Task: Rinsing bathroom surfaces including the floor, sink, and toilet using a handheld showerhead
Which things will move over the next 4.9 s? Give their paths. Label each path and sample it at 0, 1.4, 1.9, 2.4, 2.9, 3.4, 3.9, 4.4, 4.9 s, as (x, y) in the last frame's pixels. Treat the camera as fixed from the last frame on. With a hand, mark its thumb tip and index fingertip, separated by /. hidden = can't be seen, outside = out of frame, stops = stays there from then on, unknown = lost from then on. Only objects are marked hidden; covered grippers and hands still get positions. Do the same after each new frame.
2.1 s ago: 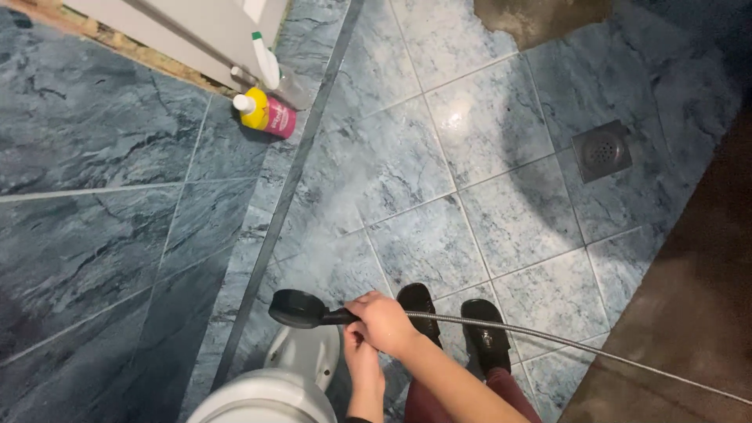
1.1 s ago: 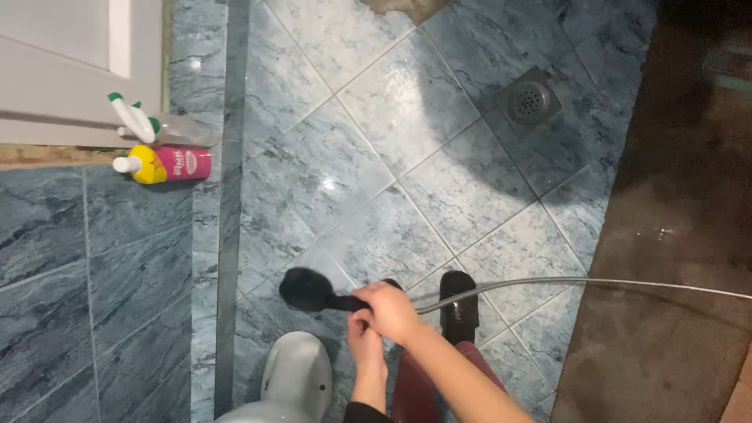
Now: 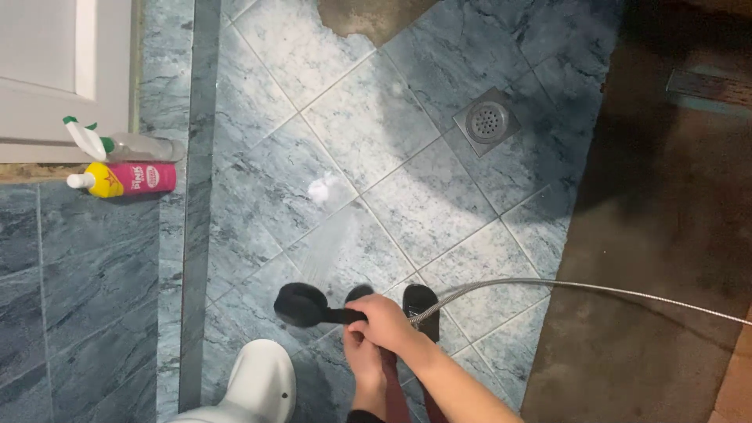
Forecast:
black handheld showerhead with metal hose: (314, 309) (374, 240) (381, 243) (391, 243) (398, 243) (359, 282) (262, 312) (196, 309) (178, 252)
left hand: (374, 319)/(361, 305) (418, 282)/(415, 271) (422, 287)/(421, 282) (439, 284)/(433, 278) (446, 283)/(437, 276) (413, 310)/(410, 310) (330, 312)/(321, 304) (275, 297)/(264, 298) (258, 251)/(244, 246)
right hand: (351, 325)/(346, 304) (405, 276)/(402, 257) (411, 283)/(409, 261) (427, 282)/(421, 258) (427, 278)/(432, 259) (399, 306)/(391, 285) (309, 313)/(290, 306) (232, 299)/(216, 288) (218, 250)/(200, 237)

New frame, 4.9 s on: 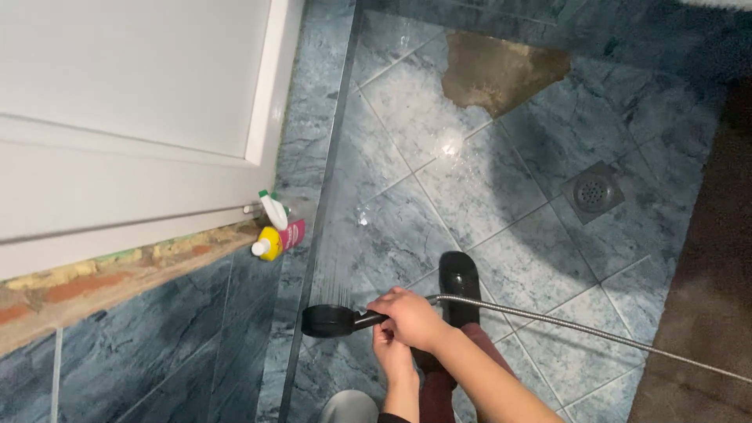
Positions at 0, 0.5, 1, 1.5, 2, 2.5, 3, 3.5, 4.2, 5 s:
black handheld showerhead with metal hose: (338, 321) (344, 273) (347, 223) (350, 224) (354, 205) (370, 183) (406, 173) (450, 180) (460, 196) (324, 235)
left hand: (407, 321)/(389, 314) (411, 275)/(400, 267) (415, 234)/(412, 236) (428, 227)/(416, 228) (429, 223)/(422, 225) (433, 212)/(422, 200) (458, 221)/(451, 210) (486, 231)/(475, 214) (487, 252)/(485, 237) (383, 268)/(379, 264)
right hand: (388, 325)/(369, 310) (399, 272)/(375, 262) (409, 222)/(382, 214) (421, 216)/(395, 212) (424, 203)/(396, 195) (430, 203)/(406, 181) (452, 213)/(437, 185) (478, 217)/(474, 196) (488, 232)/(487, 212) (374, 257)/(361, 235)

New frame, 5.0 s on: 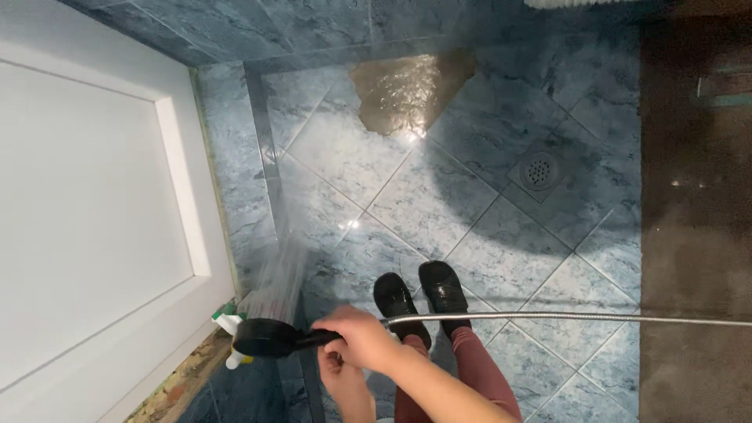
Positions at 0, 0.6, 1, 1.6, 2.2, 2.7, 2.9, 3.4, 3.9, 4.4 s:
black handheld showerhead with metal hose: (280, 338) (312, 329) (329, 313) (398, 294) (432, 315) (323, 394) (311, 391) (326, 364) (358, 329) (410, 301)
left hand: (348, 340)/(344, 337) (362, 351)/(360, 348) (374, 345)/(368, 334) (429, 332)/(422, 323) (474, 351)/(465, 337) (383, 387)/(363, 375) (367, 400)/(359, 395) (376, 387)/(370, 376) (398, 364)/(391, 345) (439, 348)/(437, 334)
right hand: (331, 345)/(312, 329) (348, 350)/(339, 328) (363, 339)/(359, 316) (426, 329)/(425, 306) (460, 349)/(457, 326) (367, 398)/(355, 384) (355, 405)/(342, 386) (365, 388)/(355, 365) (390, 360)/(385, 337) (433, 341)/(434, 319)

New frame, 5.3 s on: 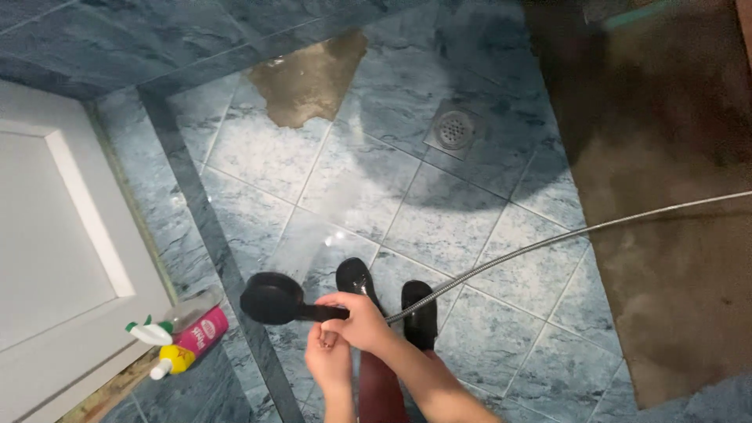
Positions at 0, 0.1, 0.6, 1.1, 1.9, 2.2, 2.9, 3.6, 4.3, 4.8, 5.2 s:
black handheld showerhead with metal hose: (286, 303) (264, 318) (173, 329) (149, 242) (224, 206) (224, 218) (286, 246) (320, 247) (329, 270) (365, 291) (326, 310)
left hand: (339, 332)/(337, 327) (327, 337)/(319, 332) (252, 331)/(250, 327) (221, 264)/(224, 259) (272, 260)/(277, 245) (279, 272)/(281, 257) (328, 294)/(321, 279) (365, 297)/(349, 279) (377, 315)/(362, 297) (403, 328)/(402, 328) (377, 338)/(366, 326)
right hand: (327, 324)/(316, 304) (308, 331)/(296, 315) (226, 332)/(210, 317) (196, 256)/(188, 240) (251, 235)/(252, 215) (264, 244)/(258, 227) (318, 281)/(315, 258) (351, 283)/(351, 261) (363, 305)/(359, 280) (402, 319)/(395, 299) (360, 333)/(353, 313)

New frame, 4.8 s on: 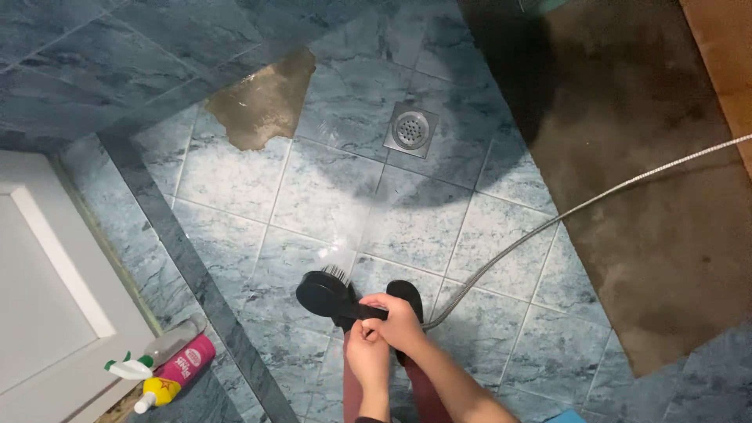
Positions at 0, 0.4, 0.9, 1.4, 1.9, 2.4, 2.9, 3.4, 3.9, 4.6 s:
black handheld showerhead with metal hose: (333, 300) (297, 324) (191, 346) (163, 278) (180, 224) (223, 228) (175, 357) (186, 416) outside (247, 373)
left hand: (374, 331)/(374, 331) (352, 344)/(341, 334) (267, 345)/(256, 344) (226, 281)/(222, 271) (242, 244)/(235, 232) (278, 250)/(272, 252) (258, 325)/(243, 332) (271, 353)/(253, 365) (297, 344)/(275, 359) (320, 321)/(309, 329)
right hand: (370, 322)/(361, 304) (330, 341)/(322, 323) (232, 349)/(221, 330) (210, 280)/(197, 264) (217, 240)/(210, 219) (252, 248)/(250, 231) (197, 338)/(179, 332) (195, 377)/(165, 394) (180, 398)/(163, 414) (247, 356)/(221, 362)

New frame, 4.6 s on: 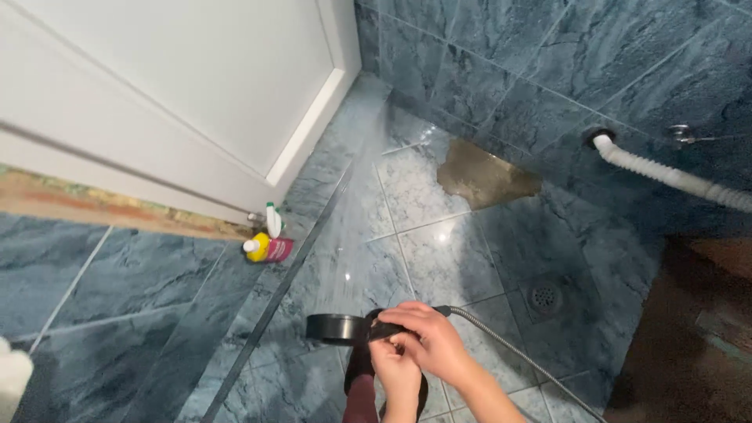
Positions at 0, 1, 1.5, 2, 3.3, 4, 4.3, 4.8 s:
black handheld showerhead with metal hose: (349, 330) outside outside outside outside outside (353, 404) (408, 368)
left hand: (403, 353)/(389, 348) outside outside outside outside outside outside/(378, 419) (439, 415)/(421, 391)
right hand: (396, 334)/(381, 318) outside outside outside outside outside outside/(374, 411) (427, 407)/(426, 385)

